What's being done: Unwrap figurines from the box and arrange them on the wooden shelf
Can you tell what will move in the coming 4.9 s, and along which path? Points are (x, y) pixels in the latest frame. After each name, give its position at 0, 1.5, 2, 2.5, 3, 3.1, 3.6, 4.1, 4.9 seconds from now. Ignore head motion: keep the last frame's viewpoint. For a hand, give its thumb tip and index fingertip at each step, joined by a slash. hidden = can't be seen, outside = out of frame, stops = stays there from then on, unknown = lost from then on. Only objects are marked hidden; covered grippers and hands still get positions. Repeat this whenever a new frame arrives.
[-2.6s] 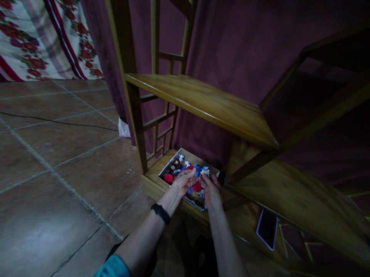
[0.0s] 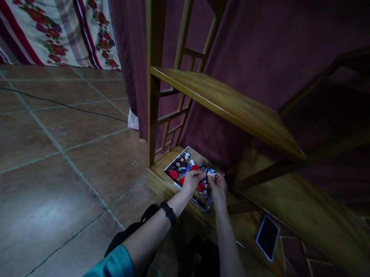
small figurine with round blue base: (210, 173) (207, 175) (201, 172) (202, 173) (201, 178) (200, 184) (197, 219) (201, 224) (205, 234)
left hand: (208, 174)/(207, 175) (204, 175)/(202, 175) (198, 172)/(198, 174) (197, 175)/(198, 176) (198, 183)/(197, 180) (198, 187)/(198, 184) (196, 219)/(196, 216) (200, 229)/(199, 225) (207, 253)/(203, 236)
right hand: (210, 175)/(212, 172) (207, 178)/(208, 172) (203, 179)/(206, 169) (199, 180)/(200, 172) (198, 188)/(200, 178) (200, 192)/(201, 182) (203, 222)/(201, 214) (206, 232)/(204, 223) (208, 241)/(208, 232)

